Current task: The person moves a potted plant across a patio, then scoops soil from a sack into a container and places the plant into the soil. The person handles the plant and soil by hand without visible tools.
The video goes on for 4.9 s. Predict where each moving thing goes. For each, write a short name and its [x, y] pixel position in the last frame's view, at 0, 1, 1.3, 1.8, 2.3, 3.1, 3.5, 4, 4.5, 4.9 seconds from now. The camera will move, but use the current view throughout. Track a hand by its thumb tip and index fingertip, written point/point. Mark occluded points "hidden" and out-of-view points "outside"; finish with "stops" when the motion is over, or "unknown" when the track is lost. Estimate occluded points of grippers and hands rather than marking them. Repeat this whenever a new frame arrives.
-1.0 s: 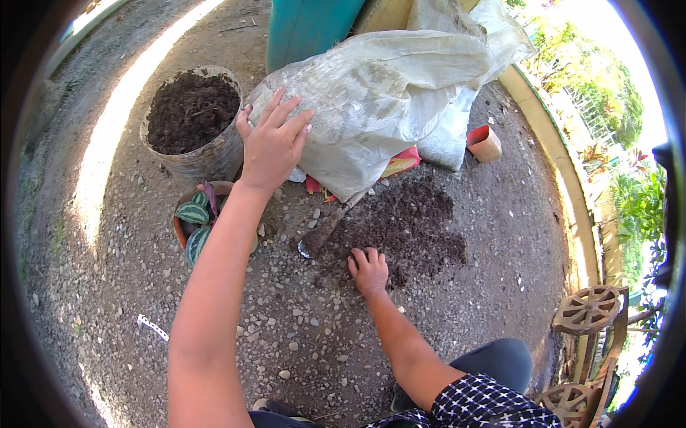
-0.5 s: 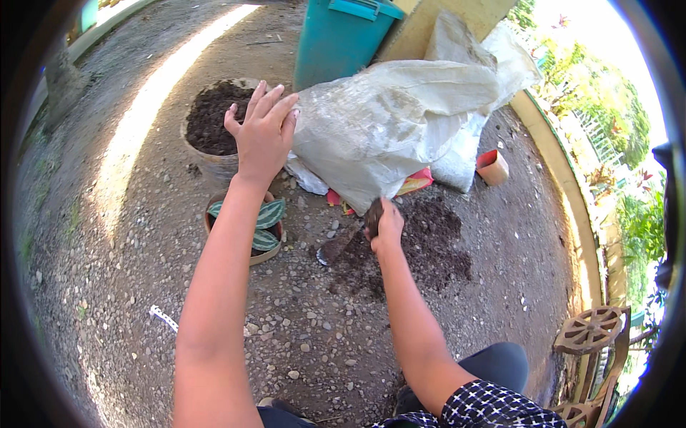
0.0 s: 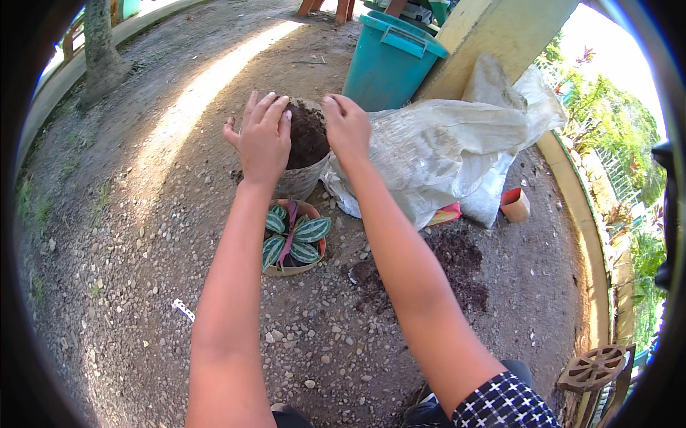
left hand: [285, 113]/[285, 100] [359, 155]/[365, 142] [368, 160]/[374, 149] [376, 159]/[381, 148] [337, 125]/[338, 112] [332, 99]/[336, 79] [360, 113]/[366, 95] [394, 123]/[389, 102] [381, 229]/[361, 211] [398, 257]/[371, 234]
right hand: [337, 105]/[339, 105] [404, 272]/[424, 266] [377, 274]/[386, 260] [386, 298]/[391, 293] [388, 211]/[393, 213] [359, 144]/[360, 134] [383, 164]/[384, 141] [382, 193]/[373, 179] [381, 194]/[370, 183] [428, 226]/[412, 231]

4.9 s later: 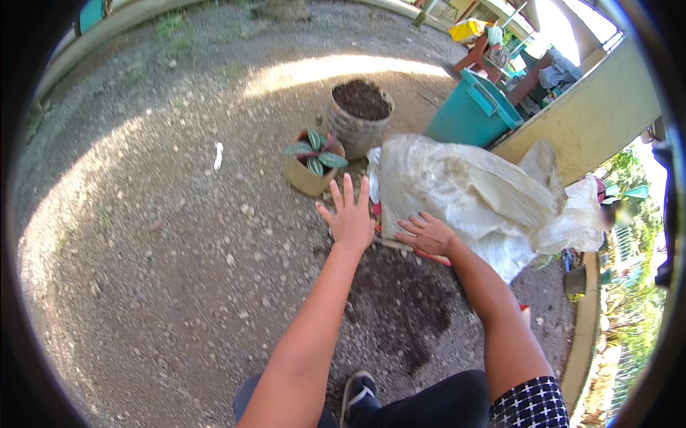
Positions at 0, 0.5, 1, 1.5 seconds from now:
small tan pot with red interior: [525, 316] [525, 316] [525, 316] [505, 313]
left hand: [371, 221]/[362, 180] [449, 284]/[453, 254] unknown
right hand: [417, 241]/[402, 234] [485, 295]/[483, 289] [502, 308]/[504, 305] [490, 315]/[492, 311]

